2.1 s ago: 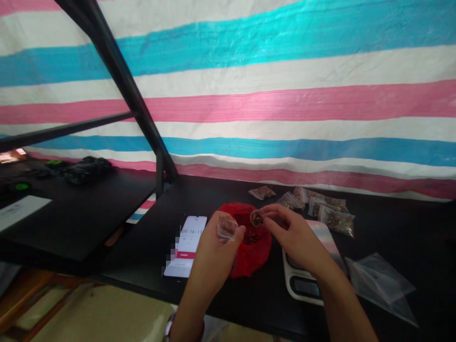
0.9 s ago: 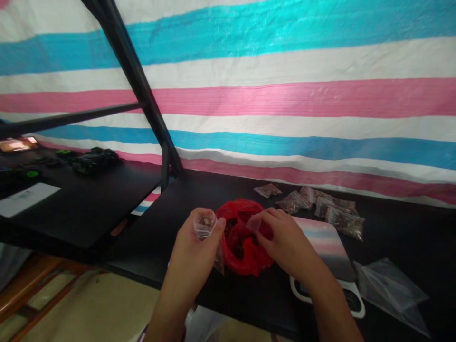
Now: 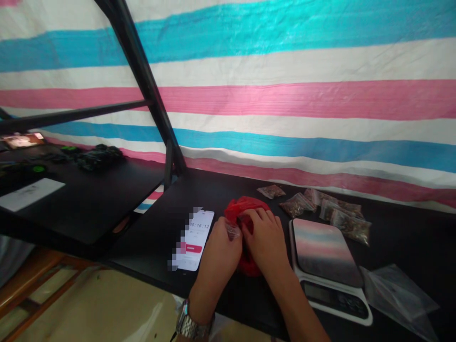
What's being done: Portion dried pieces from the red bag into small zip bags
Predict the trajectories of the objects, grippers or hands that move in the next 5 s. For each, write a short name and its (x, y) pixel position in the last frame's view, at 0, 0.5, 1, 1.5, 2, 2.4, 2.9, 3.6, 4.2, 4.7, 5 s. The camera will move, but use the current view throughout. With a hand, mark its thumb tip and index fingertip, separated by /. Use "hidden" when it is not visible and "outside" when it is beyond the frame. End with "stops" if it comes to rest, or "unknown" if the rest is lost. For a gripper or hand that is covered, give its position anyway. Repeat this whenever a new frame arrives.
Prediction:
small clear plastic cup: (242, 220) (246, 223) (249, 227) (252, 226) (257, 223) (273, 211) (252, 214) (264, 232) (256, 233) (254, 231) (255, 227)
small clear zip bag of dried pieces: (232, 233) (228, 227) (222, 224) (224, 225) (225, 222) (247, 228) (247, 228) (239, 252) (240, 265) (229, 247) (230, 248)
red plastic bag of dried pieces: (247, 237) (250, 235) (254, 239) (257, 242) (259, 239) (263, 240) (263, 240) (263, 240) (253, 233) (256, 233) (260, 237)
left hand: (236, 227)/(236, 227) (233, 223)/(233, 221) (235, 219)/(231, 219) (238, 222)/(231, 220) (236, 216)/(230, 217) (259, 223)/(256, 221) (258, 225)/(258, 215) (250, 248)/(250, 256) (253, 265)/(254, 262) (247, 226)/(244, 221) (249, 230)/(248, 226)
right hand: (246, 222)/(242, 216) (249, 227)/(247, 222) (254, 226)/(250, 226) (257, 222)/(254, 220) (262, 222)/(259, 221) (280, 212)/(275, 205) (262, 222)/(251, 211) (273, 236)/(261, 234) (260, 239)/(252, 234) (257, 236)/(248, 230) (263, 229)/(254, 225)

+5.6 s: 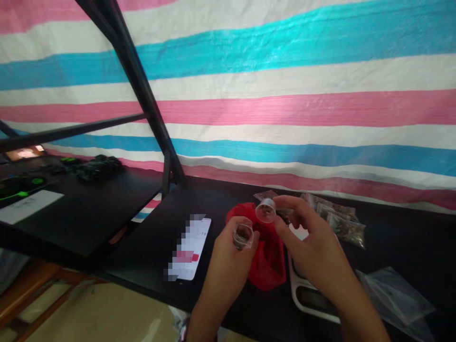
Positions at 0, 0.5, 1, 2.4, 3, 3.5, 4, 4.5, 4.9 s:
small clear plastic cup: (266, 211) (253, 218) (263, 249) (252, 237) (252, 239) (250, 239) (259, 226) (249, 228) (262, 224)
small clear zip bag of dried pieces: (243, 236) (248, 237) (270, 295) (232, 272) (228, 261) (226, 257) (240, 247) (246, 245) (221, 254)
red plastic bag of dried pieces: (260, 247) (260, 247) (260, 247) (251, 232) (253, 238) (254, 237) (260, 240) stops
left hand: (257, 231)/(255, 227) (262, 232)/(261, 228) (280, 298)/(285, 294) (247, 251)/(245, 248) (241, 242)/(236, 238) (238, 238)/(234, 235) (253, 237)/(245, 238) (256, 237)/(251, 231) (231, 231)/(224, 234)
right hand: (274, 216)/(269, 204) (267, 226)/(257, 209) (273, 259)/(258, 255) (258, 237)/(252, 232) (257, 241)/(252, 237) (255, 240)/(249, 237) (268, 227)/(263, 217) (263, 234)/(250, 218) (267, 231)/(261, 221)

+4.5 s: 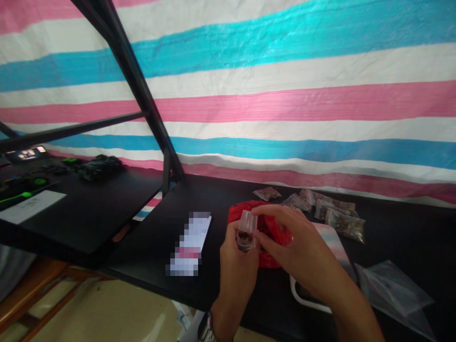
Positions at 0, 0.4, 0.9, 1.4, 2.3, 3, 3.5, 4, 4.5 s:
small clear plastic cup: (247, 224) (261, 220) (251, 224) (246, 229) (244, 230) (244, 230) (255, 220) (253, 220) (250, 218)
small clear zip bag of dried pieces: (246, 241) (220, 250) (233, 240) (223, 233) (222, 232) (221, 230) (225, 231) (245, 234) (247, 232)
red plastic bag of dried pieces: (260, 236) (260, 236) (260, 236) (244, 234) stops
left hand: (255, 233)/(251, 227) (230, 227)/(223, 230) (234, 235)/(231, 230) (230, 227)/(224, 226) (228, 227)/(222, 225) (229, 225)/(222, 225) (230, 220)/(225, 222) (254, 225)/(238, 217) (255, 225)/(239, 211)
right hand: (261, 229)/(248, 214) (266, 227)/(260, 217) (252, 223)/(249, 220) (250, 229)/(249, 225) (249, 230)/(246, 229) (248, 229)/(246, 230) (261, 217)/(258, 217) (263, 227)/(255, 217) (262, 223)/(252, 210)

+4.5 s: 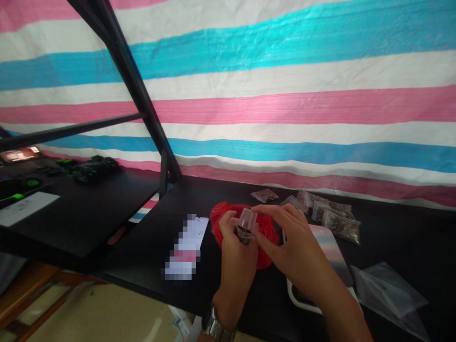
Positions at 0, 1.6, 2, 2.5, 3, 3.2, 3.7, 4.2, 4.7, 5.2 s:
small clear zip bag of dried pieces: (244, 235) (257, 240) (256, 239) (259, 241) (263, 245) (262, 244) (265, 243) (263, 231) (269, 235) (266, 234)
left hand: (252, 227)/(236, 214) (251, 240)/(256, 233) (249, 234)/(252, 232) (252, 232)/(255, 234) (255, 241)/(262, 240) (258, 237)/(264, 236) (259, 237)/(268, 235) (259, 238)/(252, 227) (252, 226)/(262, 226) (253, 223)/(262, 226)
right hand: (259, 226)/(249, 213) (256, 222)/(253, 227) (258, 219)/(253, 223) (260, 223)/(255, 229) (262, 227)/(259, 234) (263, 227)/(258, 233) (266, 226)/(262, 232) (268, 221)/(262, 225) (277, 221)/(278, 228) (272, 219)/(271, 223)

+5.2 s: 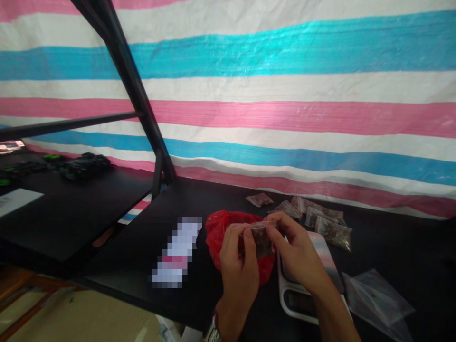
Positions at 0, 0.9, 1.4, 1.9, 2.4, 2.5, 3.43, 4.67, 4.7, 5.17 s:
small clear zip bag of dried pieces: (260, 239) (311, 255) (309, 255) (309, 255) (309, 255) (309, 255) (264, 244) (260, 251) (260, 251) (266, 253)
left hand: (247, 228)/(256, 232) (247, 228)/(256, 230) (267, 247)/(278, 248) (264, 244)/(275, 246) (261, 244)/(273, 246) (262, 245)/(275, 247) (258, 245)/(259, 246) unknown
right hand: (266, 225)/(265, 229) (317, 235)/(315, 242) (342, 230)/(334, 231) (333, 235)/(325, 233) (325, 235)/(319, 233) (322, 236)/(317, 233) (260, 225)/(258, 219) (251, 235)/(249, 237) (251, 235)/(249, 237) (256, 234)/(254, 235)

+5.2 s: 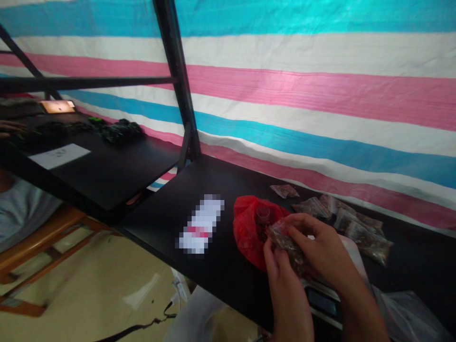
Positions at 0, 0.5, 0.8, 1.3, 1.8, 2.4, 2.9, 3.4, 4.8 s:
small clear zip bag of dried pieces: (287, 244) (287, 240) (286, 241) (288, 237) (300, 228) (330, 248) (330, 248) (330, 248) (326, 251)
left hand: (283, 240)/(275, 232) (281, 241)/(275, 231) (282, 241)/(274, 231) (283, 242)/(276, 228) (287, 232)/(295, 222) (285, 234)/(290, 227) (294, 237)/(293, 227) (297, 245)/(292, 231) (311, 254)/(317, 253)
right hand: (285, 224)/(280, 224) (287, 220)/(281, 218) (285, 220)/(279, 219) (293, 219)/(287, 211) (322, 223)/(315, 225) (366, 236)/(353, 230) (383, 235)/(365, 231) (359, 229)/(346, 225) (334, 227)/(327, 228)

